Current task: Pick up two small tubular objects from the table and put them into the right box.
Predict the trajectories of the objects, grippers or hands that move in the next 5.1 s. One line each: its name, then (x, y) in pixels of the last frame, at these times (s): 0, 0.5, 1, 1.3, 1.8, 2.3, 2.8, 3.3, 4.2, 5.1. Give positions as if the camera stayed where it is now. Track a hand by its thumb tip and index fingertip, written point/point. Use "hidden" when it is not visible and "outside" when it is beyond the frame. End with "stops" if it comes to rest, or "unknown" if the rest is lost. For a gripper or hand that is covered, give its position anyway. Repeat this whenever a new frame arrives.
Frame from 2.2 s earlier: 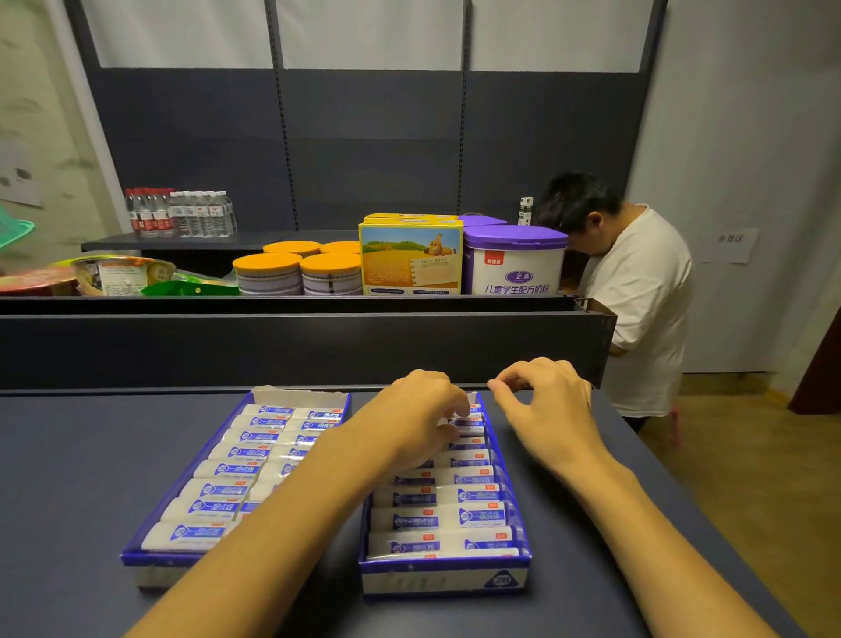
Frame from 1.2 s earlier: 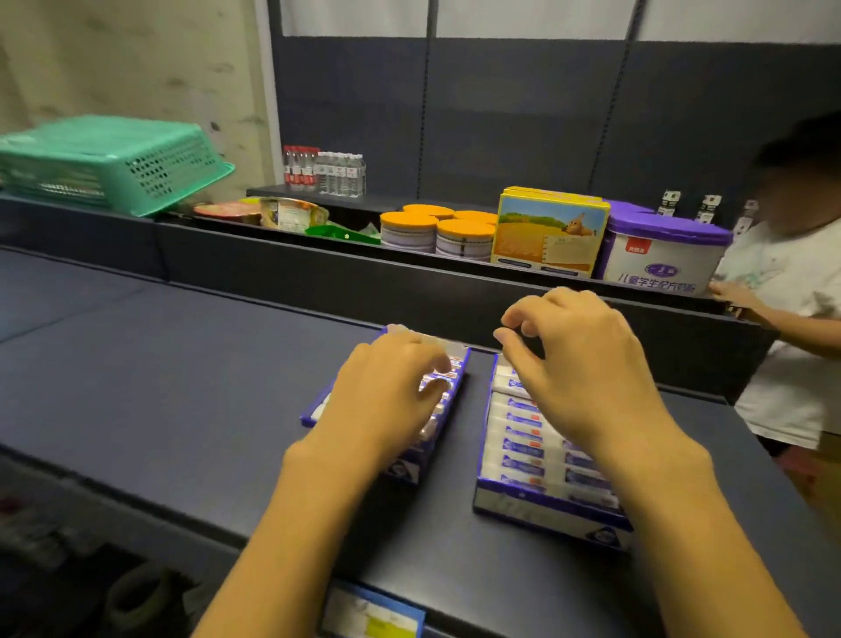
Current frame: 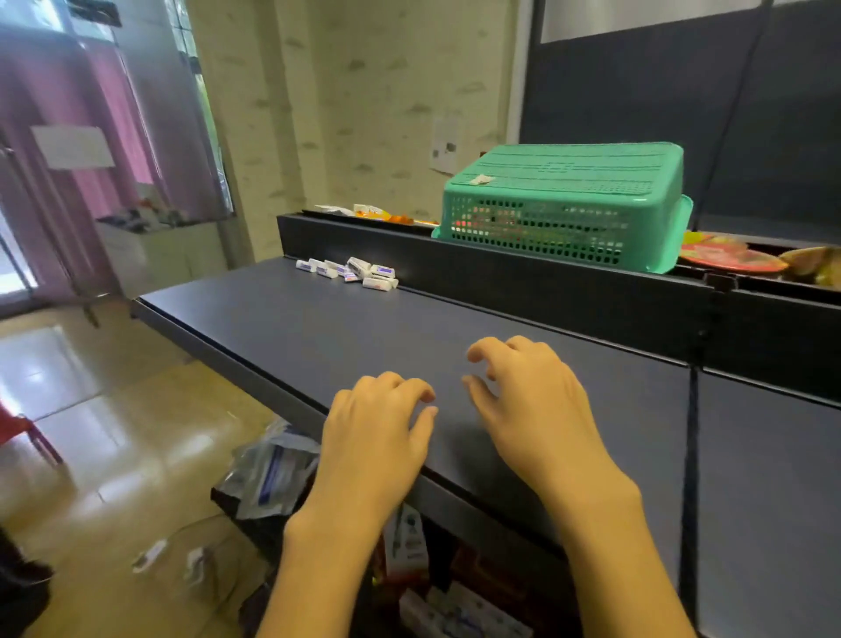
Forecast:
white and blue candy tube: (305, 266) (305, 266) (305, 266) (304, 266) (304, 267) (310, 270) (311, 272) (320, 267) (495, 418) hidden
white and blue candy tube: (327, 272) (327, 272) (327, 272) (327, 272) (324, 273) (325, 277) (310, 261) (318, 273) (535, 470) hidden
left hand: (440, 399)/(438, 380) (313, 326)/(325, 318) (284, 286)/(296, 284) (278, 262)/(285, 262) (294, 257)/(304, 252) (297, 260)/(307, 250) (298, 261)/(306, 255) (298, 255)/(315, 254) (476, 423)/(476, 402) unknown
right hand: (467, 368)/(466, 346) (317, 303)/(330, 290) (296, 272)/(308, 264) (304, 253)/(311, 250) (321, 265)/(331, 265) (321, 272)/(327, 271) (306, 257)/(298, 258) (314, 258)/(321, 248) (500, 461)/(517, 438) unknown

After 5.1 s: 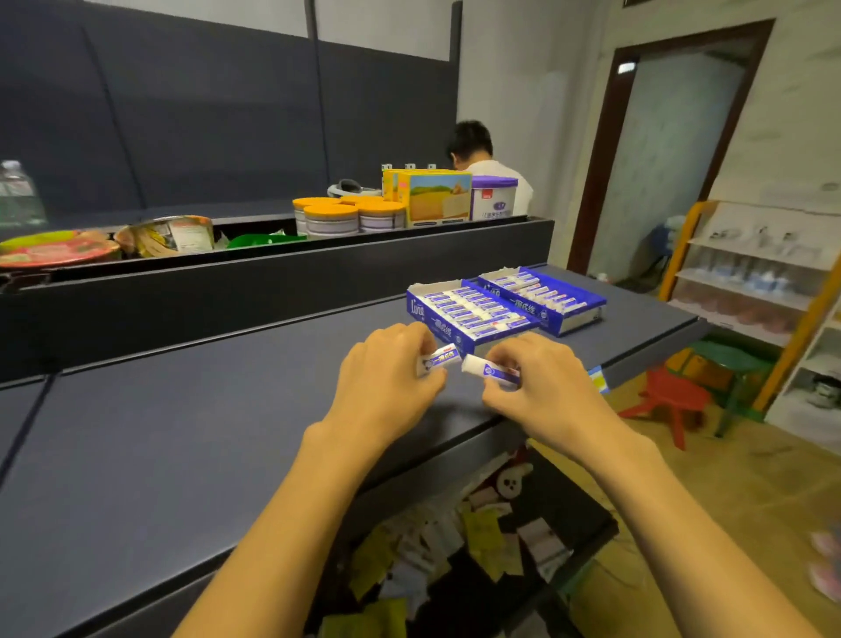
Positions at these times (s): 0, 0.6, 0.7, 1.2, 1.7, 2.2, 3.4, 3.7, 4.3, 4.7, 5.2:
white and blue candy tube: (439, 358) (547, 287) (543, 278) (515, 270) (509, 269) (507, 269) (551, 263) (544, 272) (547, 276) (546, 275) hidden
white and blue candy tube: (490, 370) (596, 288) (592, 279) (536, 273) (526, 281) (524, 282) hidden hidden hidden (529, 280) hidden
left hand: (445, 361)/(431, 346) (549, 291)/(534, 286) (543, 282)/(531, 276) (515, 272)/(503, 267) (509, 273)/(498, 267) (508, 270)/(494, 265) (554, 266)/(541, 256) (547, 273)/(533, 266) (547, 275)/(537, 270) (524, 265)/(513, 266) (376, 374)/(372, 372)
right hand: (481, 386)/(483, 363) (589, 295)/(580, 281) (581, 284)/(570, 271) (533, 278)/(518, 268) (521, 284)/(506, 278) (522, 283)/(503, 276) (549, 254)/(541, 254) (548, 254)/(540, 255) (544, 255)/(539, 256) (544, 243)/(531, 237) (423, 316)/(409, 301)

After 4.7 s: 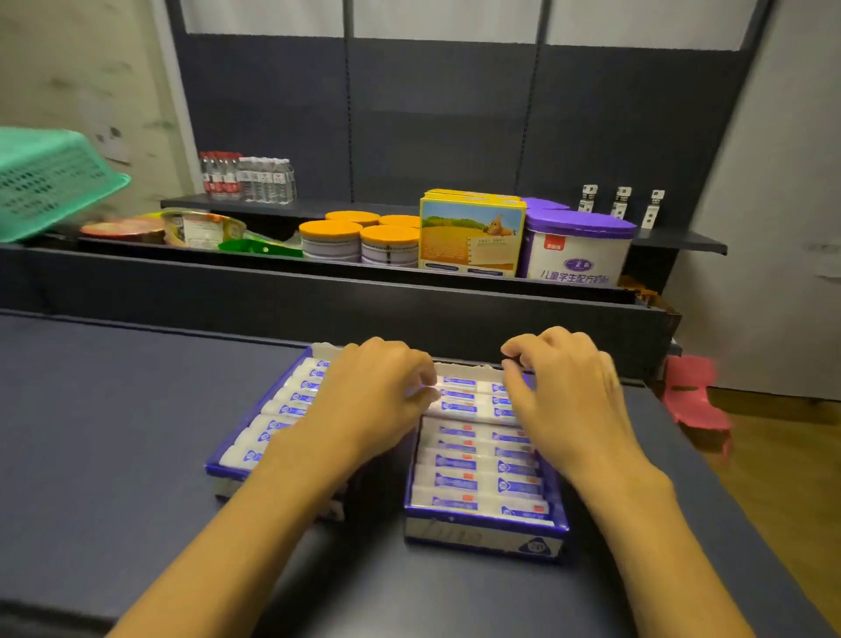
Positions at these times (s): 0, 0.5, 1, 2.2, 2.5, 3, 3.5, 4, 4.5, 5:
left hand: (447, 379)/(441, 372) outside outside outside outside outside outside outside outside outside
right hand: (500, 355)/(497, 335) (35, 404)/(50, 375) outside outside outside outside outside outside outside outside

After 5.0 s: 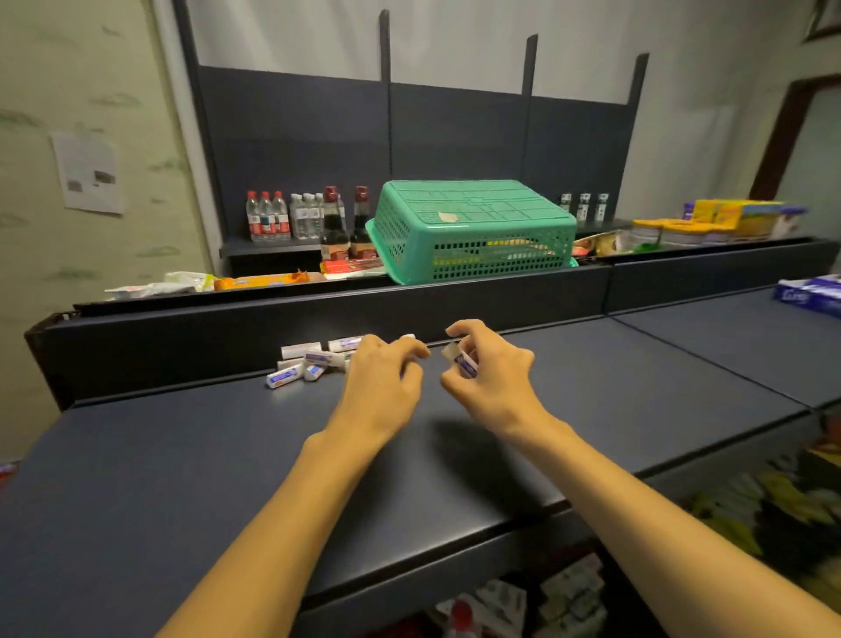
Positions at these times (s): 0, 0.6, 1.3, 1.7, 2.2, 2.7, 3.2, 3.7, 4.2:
white and blue candy tube: (407, 338) (666, 375) outside outside outside (827, 274) (829, 273) (839, 273) outside
white and blue candy tube: (461, 359) (750, 374) outside outside outside outside outside outside hidden
left hand: (413, 357)/(429, 343) (688, 379)/(672, 367) outside outside outside outside/(839, 264) outside outside outside
right hand: (450, 371)/(446, 334) (739, 387)/(736, 354) outside outside outside outside outside outside outside

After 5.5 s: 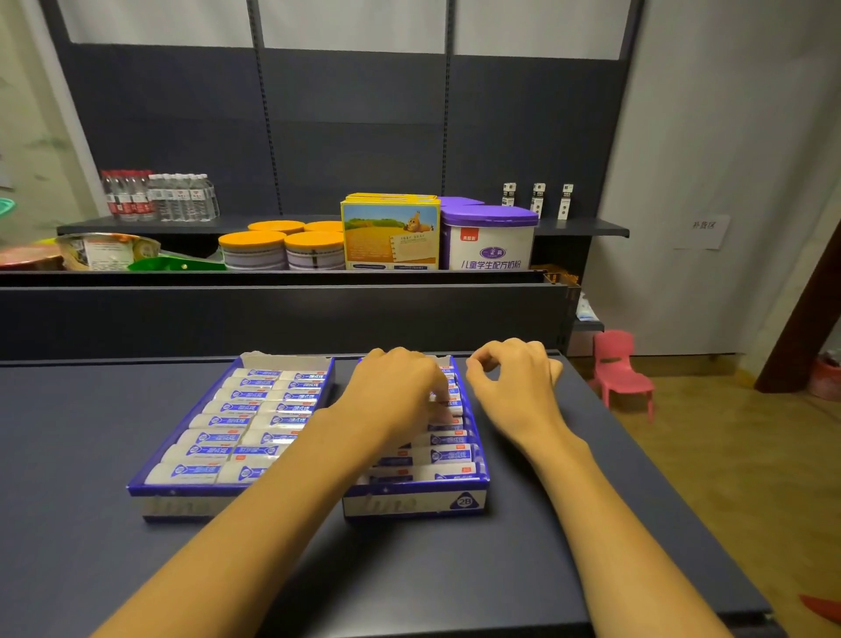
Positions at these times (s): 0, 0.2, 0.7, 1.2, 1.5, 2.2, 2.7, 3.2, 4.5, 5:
left hand: (458, 406)/(453, 382) (458, 404)/(448, 385) (335, 363)/(324, 361) outside outside outside outside outside outside outside
right hand: (471, 353)/(475, 354) (468, 354)/(473, 354) (353, 332)/(354, 336) outside outside outside outside outside outside outside

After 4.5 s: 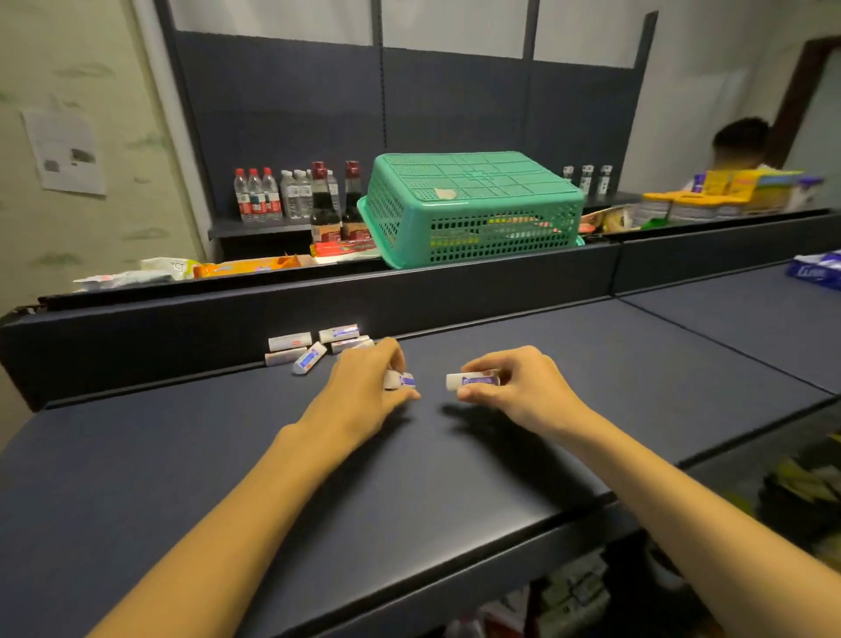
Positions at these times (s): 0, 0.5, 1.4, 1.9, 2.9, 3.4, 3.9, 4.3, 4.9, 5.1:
white and blue candy tube: (399, 380) (622, 363) outside outside outside outside outside stops
white and blue candy tube: (473, 380) (695, 359) outside outside outside outside outside stops
left hand: (419, 390)/(401, 373) (636, 368)/(625, 351) outside outside outside outside outside outside outside outside
right hand: (454, 390)/(459, 375) (702, 374)/(688, 354) outside outside outside outside outside outside outside outside

